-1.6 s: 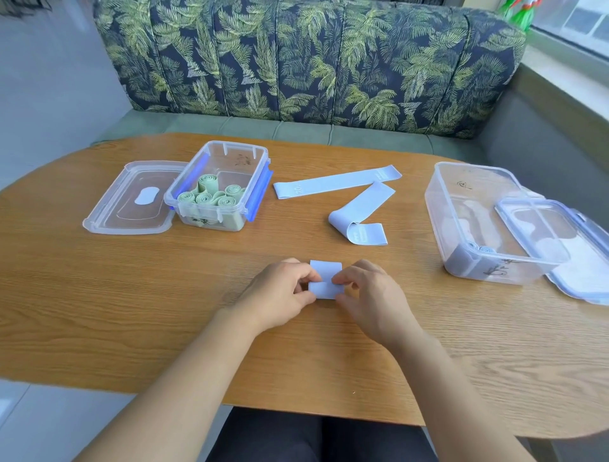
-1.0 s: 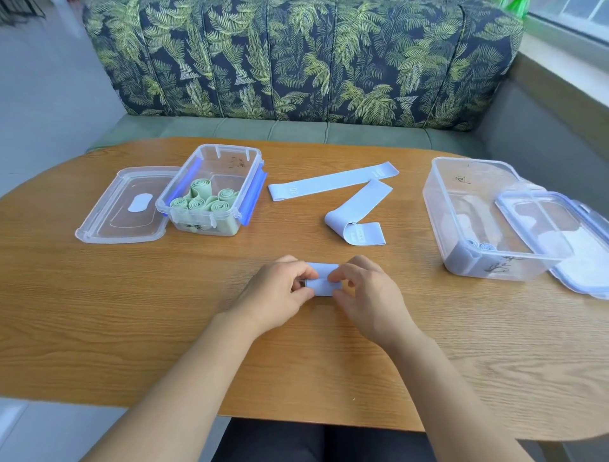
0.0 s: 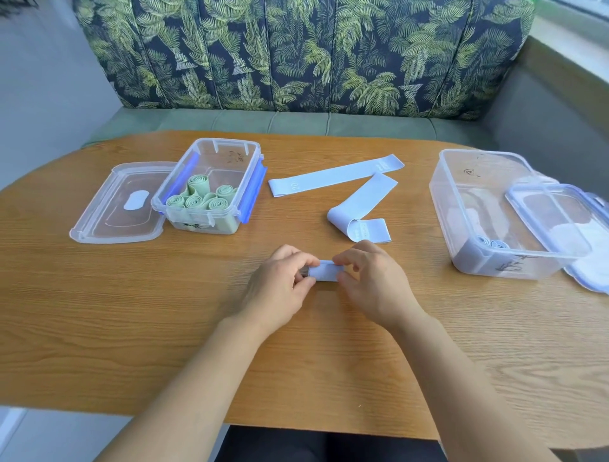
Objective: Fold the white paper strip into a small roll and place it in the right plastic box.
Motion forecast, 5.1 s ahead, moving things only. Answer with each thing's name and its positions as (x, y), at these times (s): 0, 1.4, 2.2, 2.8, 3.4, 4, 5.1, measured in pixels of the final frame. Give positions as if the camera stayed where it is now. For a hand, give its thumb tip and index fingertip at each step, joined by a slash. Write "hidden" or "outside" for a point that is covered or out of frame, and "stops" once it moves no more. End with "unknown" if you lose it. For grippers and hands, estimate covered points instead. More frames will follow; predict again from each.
pale blue-white strip: (325, 271) (325, 266) (368, 251) (455, 252) (523, 256) (527, 244) (557, 218)
left hand: (312, 277)/(320, 265) (326, 274)/(326, 260) (372, 264)/(368, 242) (477, 266)/(468, 247) (540, 281)/(527, 246) (525, 256)/(525, 237) (474, 215)/(474, 189)
right hand: (343, 269)/(333, 257) (340, 266)/(329, 256) (373, 254)/(374, 242) (460, 253)/(462, 238) (536, 266)/(533, 245) (553, 249)/(538, 225) (575, 208)/(550, 200)

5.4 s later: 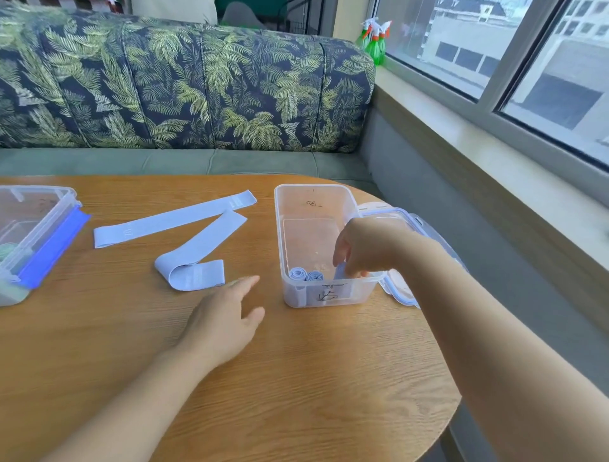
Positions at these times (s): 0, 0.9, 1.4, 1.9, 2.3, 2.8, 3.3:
left hand: (261, 303)/(259, 269) (267, 325)/(267, 277) stops
right hand: (351, 270)/(336, 268) (341, 276)/(325, 274) (344, 275)/(333, 271) (342, 276)/(334, 271) (341, 274)/(338, 268) (339, 276)/(343, 269) (343, 275)/(344, 268)

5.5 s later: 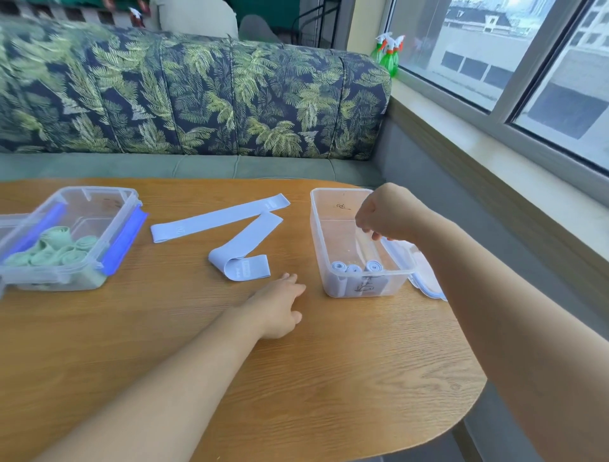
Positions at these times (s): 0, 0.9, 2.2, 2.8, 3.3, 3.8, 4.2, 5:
pale blue-white strip: (242, 247) (236, 243) (239, 300) (237, 306) (237, 308) (237, 310) stops
left hand: (297, 310)/(303, 276) (172, 335)/(171, 290) (227, 350)/(215, 321) (238, 373)/(238, 371) (239, 375)/(240, 373) (237, 369)/(232, 380) (232, 374)/(233, 373) (237, 378)/(243, 373)
right hand: (363, 220)/(363, 226) (230, 280)/(243, 266) (252, 335)/(259, 327) (264, 352)/(254, 340) (249, 373)/(246, 375) (253, 367)/(258, 374) (250, 368)/(265, 377) (249, 376)/(256, 376)

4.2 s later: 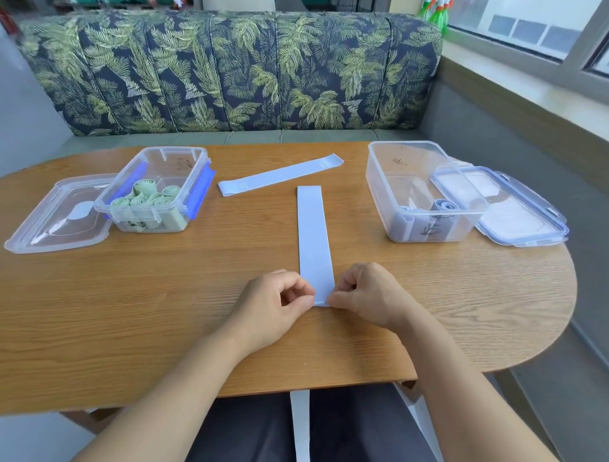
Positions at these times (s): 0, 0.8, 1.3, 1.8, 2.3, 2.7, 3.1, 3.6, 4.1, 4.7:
left hand: (312, 300)/(314, 298) (317, 304)/(323, 299) (323, 305)/(320, 309) (328, 304)/(323, 307) (330, 304)/(325, 306) (329, 301)/(326, 304) (328, 300)/(324, 305) (323, 297)/(320, 306) (321, 304)/(319, 302) (317, 290)/(314, 298)
right hand: (327, 297)/(342, 304) (327, 303)/(333, 305) (333, 304)/(347, 305) (333, 303)/(335, 300) (334, 313)/(334, 307) (333, 306)/(333, 306) (336, 303)/(334, 307) (340, 302)/(337, 298) (335, 302)/(333, 297) (337, 296)/(334, 292)

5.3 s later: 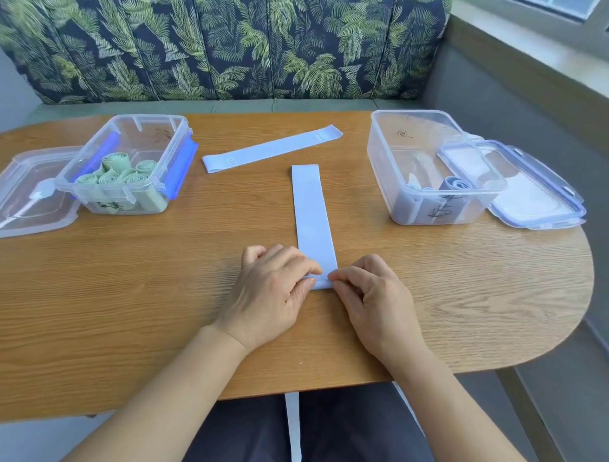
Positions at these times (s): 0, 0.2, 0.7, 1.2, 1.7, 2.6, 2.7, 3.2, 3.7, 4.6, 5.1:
pale blue-white strip: (313, 226) (313, 225) (312, 222) (312, 219) (311, 221) (309, 229) (309, 229) (310, 225) (310, 222) (309, 217) (308, 239)
left hand: (315, 275)/(318, 275) (320, 285)/(316, 280) (319, 277)/(316, 267) (314, 264)/(315, 264) (312, 272)/(311, 266) (316, 278)/(312, 286) (315, 275)/(312, 284) (317, 278)/(315, 265) (313, 269)/(311, 273) (314, 258)/(316, 255) (313, 277)/(310, 284)
right hand: (334, 279)/(330, 275) (334, 280)/(329, 274) (333, 275)/(331, 268) (332, 271)/(330, 257) (336, 267)/(333, 261) (338, 278)/(334, 273) (339, 276)/(336, 272) (335, 277)/(328, 270) (337, 272)/(330, 261) (338, 258)/(330, 247) (336, 271)/(329, 270)

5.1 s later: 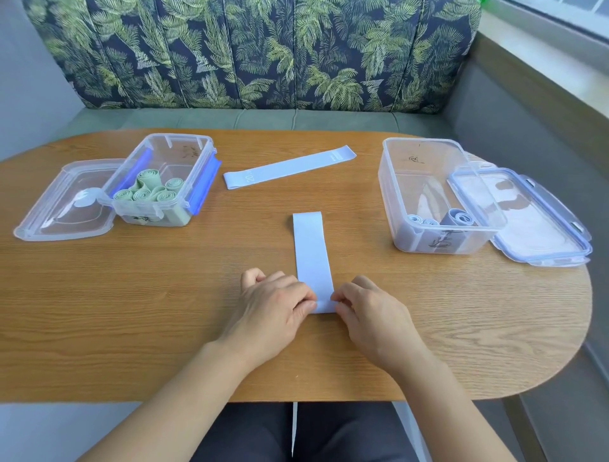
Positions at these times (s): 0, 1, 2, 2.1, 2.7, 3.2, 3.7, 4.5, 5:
pale blue-white strip: (312, 263) (310, 261) (310, 256) (309, 255) (308, 250) (306, 248) (305, 284) stops
left hand: (314, 299)/(311, 305) (312, 298)/(305, 301) (311, 287)/(310, 282) (312, 289)/(311, 278) (310, 274)/(313, 268) (307, 275)/(311, 265) (300, 309)/(305, 300) (296, 319)/(298, 296) (295, 309)/(296, 298)
right hand: (336, 295)/(331, 292) (338, 288)/(331, 284) (333, 285)/(325, 280) (333, 282)/(324, 277) (332, 279)/(326, 268) (331, 267)/(324, 260) (321, 309)/(319, 302) (324, 304)/(321, 306) (320, 309)/(318, 296)

